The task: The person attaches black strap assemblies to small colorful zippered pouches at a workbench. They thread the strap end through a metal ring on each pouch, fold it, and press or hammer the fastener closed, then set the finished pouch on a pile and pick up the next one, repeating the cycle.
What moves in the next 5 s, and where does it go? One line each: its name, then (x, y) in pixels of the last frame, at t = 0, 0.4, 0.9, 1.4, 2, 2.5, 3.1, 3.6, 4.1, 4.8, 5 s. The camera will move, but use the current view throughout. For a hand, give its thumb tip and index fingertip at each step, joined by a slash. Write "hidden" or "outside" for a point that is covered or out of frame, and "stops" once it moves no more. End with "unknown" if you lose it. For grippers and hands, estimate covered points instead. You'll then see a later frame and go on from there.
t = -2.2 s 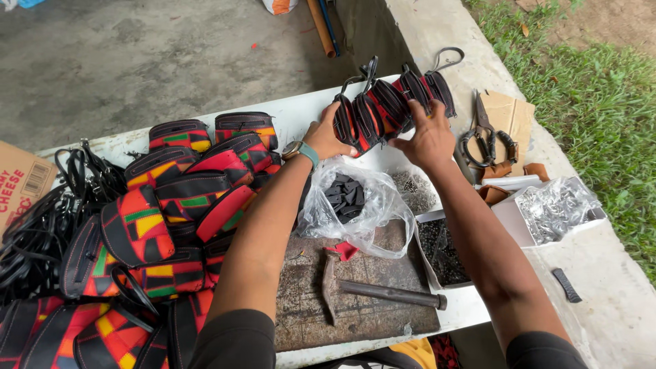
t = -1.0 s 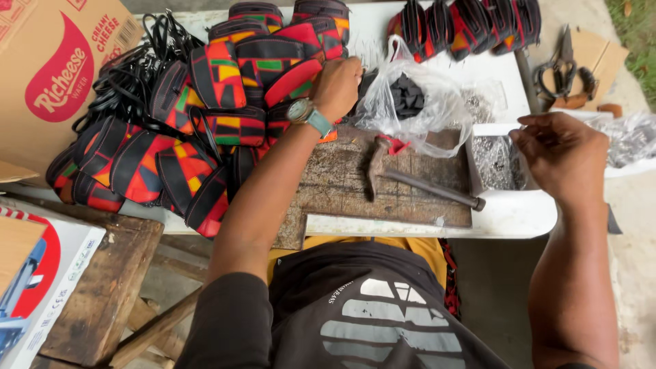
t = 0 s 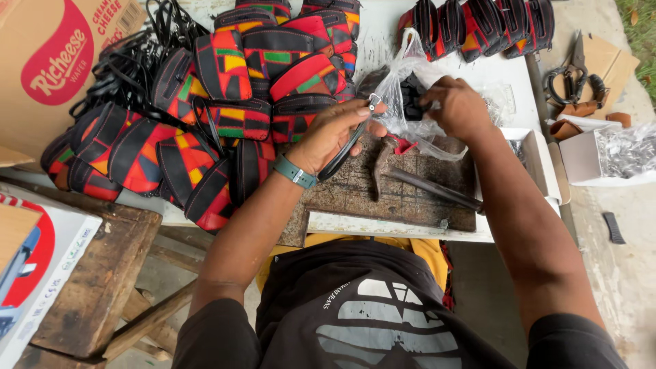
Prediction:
black wrist strap loop with metal ring: (345, 149) (343, 176) (351, 172) (345, 189) (346, 182) (342, 152) (343, 147) (343, 149) (339, 158) (339, 164) (337, 167)
small black leather tab: hidden (416, 121) (400, 165) (389, 166) (399, 164) (407, 166) (404, 180) (402, 189) (398, 183) stops
left hand: (361, 113)/(380, 109) (372, 147)/(381, 147) (391, 152)/(385, 160) (376, 164)/(382, 165) (359, 156)/(376, 171) (385, 163)/(389, 158) (382, 170)/(382, 163) (380, 174)/(380, 169) (377, 178)/(377, 171) stops
right hand: (425, 110)/(421, 99) (421, 130)/(419, 111) (392, 175)/(401, 154) (391, 174)/(395, 165) (400, 169)/(401, 157) (398, 168)/(401, 155) (392, 180)/(400, 167) (387, 192)/(394, 183) (390, 186)/(396, 178) (389, 183)/(395, 179) (387, 183)/(391, 176)

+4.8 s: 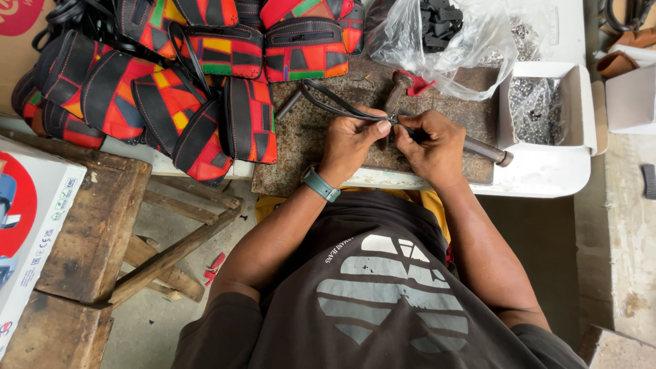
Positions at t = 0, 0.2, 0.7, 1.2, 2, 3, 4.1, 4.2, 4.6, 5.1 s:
black wrist strap loop with metal ring: (342, 106) (340, 109) (345, 102) (330, 96) (323, 86) (350, 95) (351, 105) (352, 103) (360, 106) (354, 117)
left hand: (387, 125)/(387, 116) (387, 127)/(388, 113) (385, 130)/(387, 117) (352, 87)/(363, 90) (367, 75)/(373, 84) (389, 118)/(388, 108) (395, 133)/(397, 120) (396, 135)/(399, 122) (391, 138)/(393, 124) (394, 138)/(393, 123)
right hand: (399, 127)/(406, 123) (397, 128)/(401, 119) (398, 132)/(404, 125) (400, 128)/(403, 121) (372, 86)/(380, 81) (408, 126)/(414, 118) (403, 134)/(411, 131) (401, 136)/(408, 133) (404, 134)/(409, 132) (406, 134)/(408, 126)

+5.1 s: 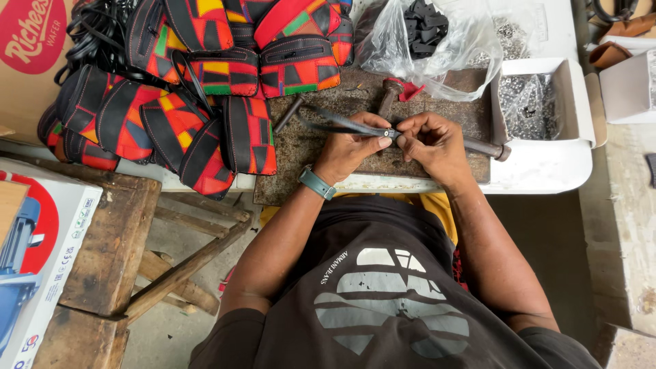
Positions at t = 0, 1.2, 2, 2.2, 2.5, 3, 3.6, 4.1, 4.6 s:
black wrist strap loop with metal ring: (348, 125) (358, 92) (340, 130) (341, 128) (341, 123) (347, 151) (358, 171) (380, 119) (406, 110)
small black leather tab: (397, 134) (415, 138) (431, 162) (430, 166) (430, 155) (407, 152) (410, 145) (423, 99) (432, 101)
red patchwork zippered pouch: (291, 19) (291, 19) (291, 19) (291, 19) (291, 19) (291, 19) (291, 19) (297, 1) outside
left hand: (388, 143)/(387, 129) (380, 121)/(389, 118) (399, 158)/(401, 141) (395, 168)/(400, 147) (397, 162)/(402, 141) (397, 165)/(398, 147) (405, 151)/(411, 134) (316, 10)/outside outside
right hand: (400, 138)/(402, 131) (399, 137)/(403, 131) (414, 154)/(419, 148) (410, 160)/(414, 152) (418, 159)/(422, 150) (414, 156)/(420, 153) (418, 146)/(420, 139) (427, 101)/(431, 89) (416, 76)/(454, 23)

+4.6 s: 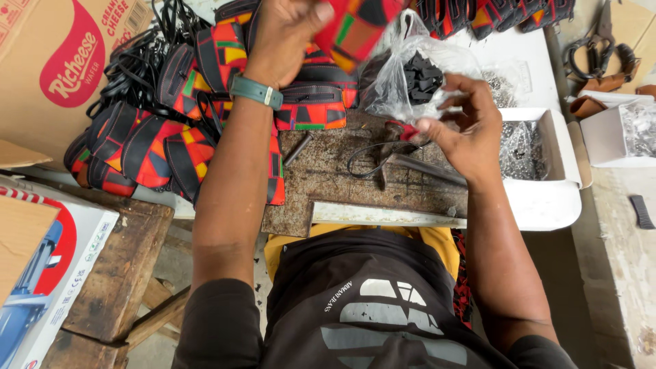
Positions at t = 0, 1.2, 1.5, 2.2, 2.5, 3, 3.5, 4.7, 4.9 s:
red patchwork zippered pouch: (359, 26) (376, 145) (373, 121) (398, 119) (406, 125) (402, 117) (401, 128) (362, 140) (366, 141)
left hand: (343, 21)/(347, 10) (381, 132)/(364, 105) (381, 108)/(362, 87) (403, 104)/(382, 85) (417, 107)/(394, 86) (413, 110)/(391, 94) (408, 126)/(391, 98) (364, 126)/(354, 114) (369, 134)/(358, 119)
right hand: (416, 123)/(448, 80) (488, 91)/(483, 89) (495, 90)/(490, 83) (448, 115)/(444, 113) (429, 127)/(441, 116) (416, 139)/(440, 117) (419, 134)/(440, 112) (489, 90)/(490, 86) (501, 85)/(494, 83)

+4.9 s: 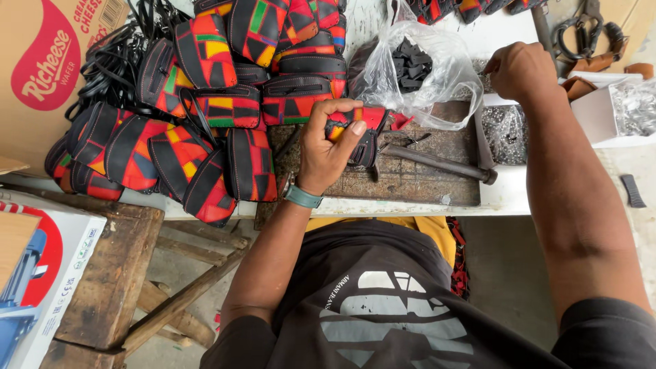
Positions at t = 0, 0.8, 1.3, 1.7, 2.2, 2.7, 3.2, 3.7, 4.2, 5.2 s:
black wrist strap loop with metal ring: (392, 142) hidden hidden hidden hidden (372, 143) (373, 118) (482, 51) (398, 210) (370, 220)
small black leather tab: (421, 137) (421, 137) (421, 137) (421, 137) (421, 137) (411, 131) (412, 127) (445, 100) (386, 157) (374, 166)
red patchwork zippered pouch: (358, 131) (367, 127) (377, 132) (394, 97) (378, 151) (399, 196) (412, 233) (359, 128) (369, 135) (367, 141)
left hand: (360, 123)/(348, 108) (372, 123)/(358, 107) (381, 128)/(369, 109) (399, 111)/(382, 80) (367, 136)/(361, 124) (361, 212)/(366, 194) (381, 245)/(380, 240) (355, 148)/(347, 150) (364, 146)/(368, 153) (366, 155)/(372, 145)
right hand: (492, 68)/(485, 66) (392, 123)/(395, 116) (398, 125)/(422, 108) (411, 98)/(445, 66) (407, 102)/(411, 88) (413, 137)/(409, 126) (414, 135)/(409, 123) (449, 99)/(460, 83) (394, 164)/(400, 156) (389, 162)/(399, 138)

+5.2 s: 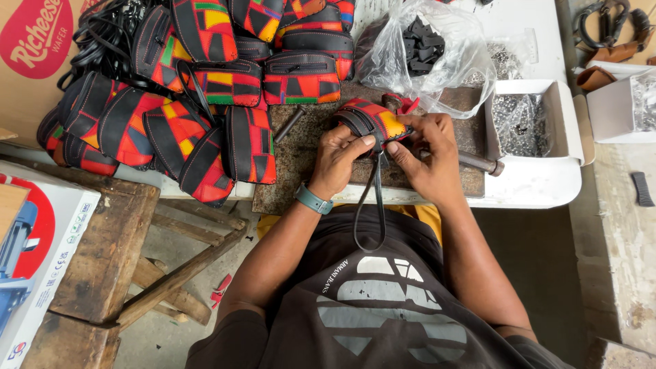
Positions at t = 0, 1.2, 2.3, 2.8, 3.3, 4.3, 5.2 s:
black wrist strap loop with metal ring: (370, 205) (376, 209) (383, 186) (390, 173) (423, 180) (428, 209) (402, 78)
small black leather tab: (378, 150) (372, 156) (395, 133) (399, 122) (417, 125) hidden (407, 126)
red patchwork zippered pouch: (371, 123) (369, 126) (398, 101) (387, 88) (393, 89) (383, 119) (408, 137)
left hand: (370, 138)/(376, 128) (364, 148)/(371, 140) (393, 123)/(397, 118) (397, 112)/(399, 110) (413, 121)/(406, 119) (421, 163)/(418, 162) (392, 109)/(399, 114)
right hand: (393, 146)/(405, 122) (510, 51)/(516, 47) (521, 100)/(522, 101) (417, 123)/(431, 107) (423, 124)/(452, 118) (427, 158)/(430, 134) (413, 145)/(423, 121)

